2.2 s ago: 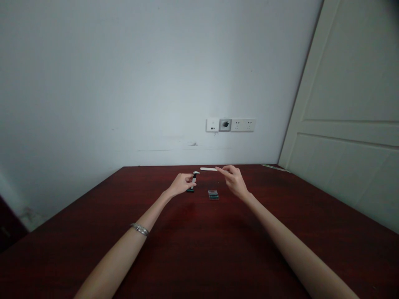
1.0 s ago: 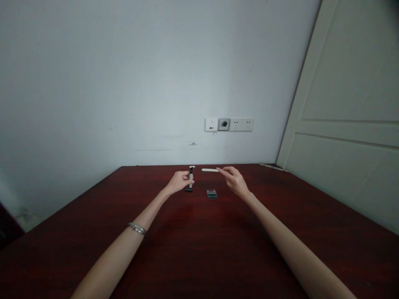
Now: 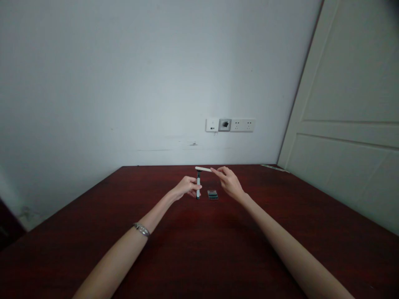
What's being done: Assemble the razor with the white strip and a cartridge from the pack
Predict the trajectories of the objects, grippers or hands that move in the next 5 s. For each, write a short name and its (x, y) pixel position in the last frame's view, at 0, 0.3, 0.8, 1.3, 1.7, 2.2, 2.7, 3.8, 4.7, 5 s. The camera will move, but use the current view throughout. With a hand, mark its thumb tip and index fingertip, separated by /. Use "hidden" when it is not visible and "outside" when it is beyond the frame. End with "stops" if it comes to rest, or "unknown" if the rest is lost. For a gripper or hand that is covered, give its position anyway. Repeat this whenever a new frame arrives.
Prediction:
right hand: (222, 176)/(212, 169) (227, 176)/(216, 168) (228, 175)/(217, 167) (225, 174)/(215, 168) (226, 174)/(216, 167) (226, 174)/(216, 167) (225, 174)/(215, 167) (226, 174)/(217, 167) (217, 176)/(212, 180) (213, 178)/(208, 183)

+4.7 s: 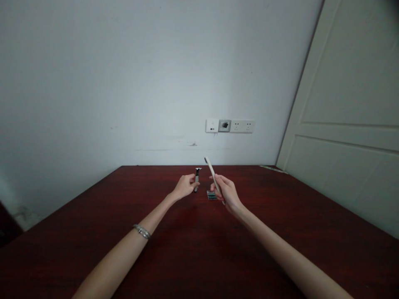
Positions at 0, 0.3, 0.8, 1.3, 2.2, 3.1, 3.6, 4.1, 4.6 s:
white toothbrush with dark bristles: (214, 177) (211, 178) (207, 188) (207, 186) (207, 184) (204, 190) (206, 184) (202, 188) (202, 190)
right hand: (216, 177)/(210, 181) (212, 179)/(207, 184) (207, 185)/(203, 191) (207, 184)/(204, 190) (206, 183)/(204, 189) (204, 186)/(201, 192) (205, 185)/(202, 190) (202, 186)/(199, 192) (202, 187)/(199, 193)

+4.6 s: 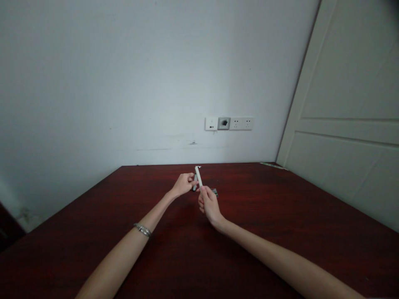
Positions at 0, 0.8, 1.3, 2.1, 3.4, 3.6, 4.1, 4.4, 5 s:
white toothbrush with dark bristles: (202, 188) (205, 183) (202, 187) (202, 188) (206, 182) (203, 189) (211, 179) stops
right hand: (202, 185)/(199, 191) (204, 184)/(201, 190) (202, 183)/(199, 188) (202, 184)/(199, 190) (205, 182)/(202, 187) (204, 187)/(201, 193) (212, 177)/(213, 187) stops

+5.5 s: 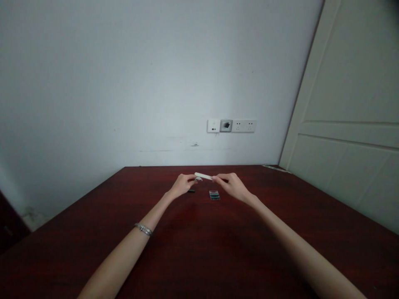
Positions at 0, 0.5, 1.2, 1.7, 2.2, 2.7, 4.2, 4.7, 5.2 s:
white toothbrush with dark bristles: (213, 179) (212, 185) (215, 183) (214, 167) (212, 164) (208, 166) (210, 174) (210, 179) (210, 176)
left hand: (196, 182)/(200, 180) (196, 182)/(200, 180) (197, 182)/(198, 181) (204, 181)/(201, 183) (203, 180)/(201, 182) (202, 178)/(200, 182) (200, 178)/(199, 175) (200, 179)/(201, 179) (201, 182)/(201, 182)
right hand: (214, 179)/(214, 186) (214, 182)/(215, 188) (216, 183)/(214, 186) (214, 166)/(217, 171) (211, 163)/(217, 169) (208, 163)/(213, 169) (212, 175)/(208, 169) (211, 183)/(207, 174) (212, 182)/(208, 173)

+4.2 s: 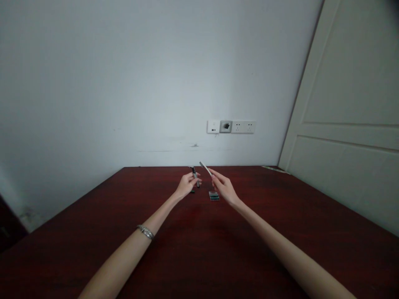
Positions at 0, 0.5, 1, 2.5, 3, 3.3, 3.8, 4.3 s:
white toothbrush with dark bristles: (211, 174) (210, 180) (211, 177) (217, 180) (212, 183) stops
right hand: (212, 176)/(208, 169) (212, 184)/(208, 175) (213, 182)/(208, 173) (220, 181)/(212, 176) (218, 186)/(209, 178) stops

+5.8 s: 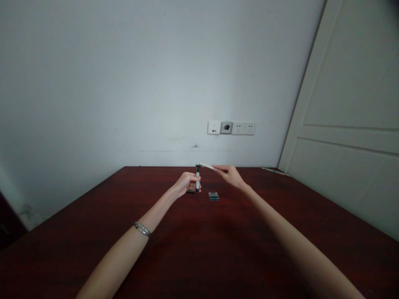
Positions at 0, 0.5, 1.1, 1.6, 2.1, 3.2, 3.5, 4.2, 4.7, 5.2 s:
black and silver razor handle: (198, 178) (193, 175) (192, 176) (193, 176) (195, 179) (196, 178) (195, 178) (190, 175) (192, 178) (192, 179)
white toothbrush with dark bristles: (215, 169) (214, 171) (210, 178) (212, 176) (209, 179) (205, 187) (205, 187) (217, 196) (214, 211) (213, 210)
left hand: (201, 179)/(200, 181) (196, 178)/(197, 178) (195, 179)/(198, 178) (196, 179)/(197, 179) (198, 180)/(198, 182) (199, 179)/(197, 181) (198, 181)/(196, 182) (193, 178)/(192, 179) (194, 180)/(194, 180) (195, 181)/(195, 181)
right hand: (216, 170)/(212, 167) (216, 171)/(216, 180) (211, 178)/(207, 178) (214, 177)/(210, 178) (208, 181)/(206, 183) (203, 184)/(202, 188) (202, 186)/(201, 190) (219, 198)/(215, 198) (216, 212)/(209, 210) (215, 211)/(209, 209)

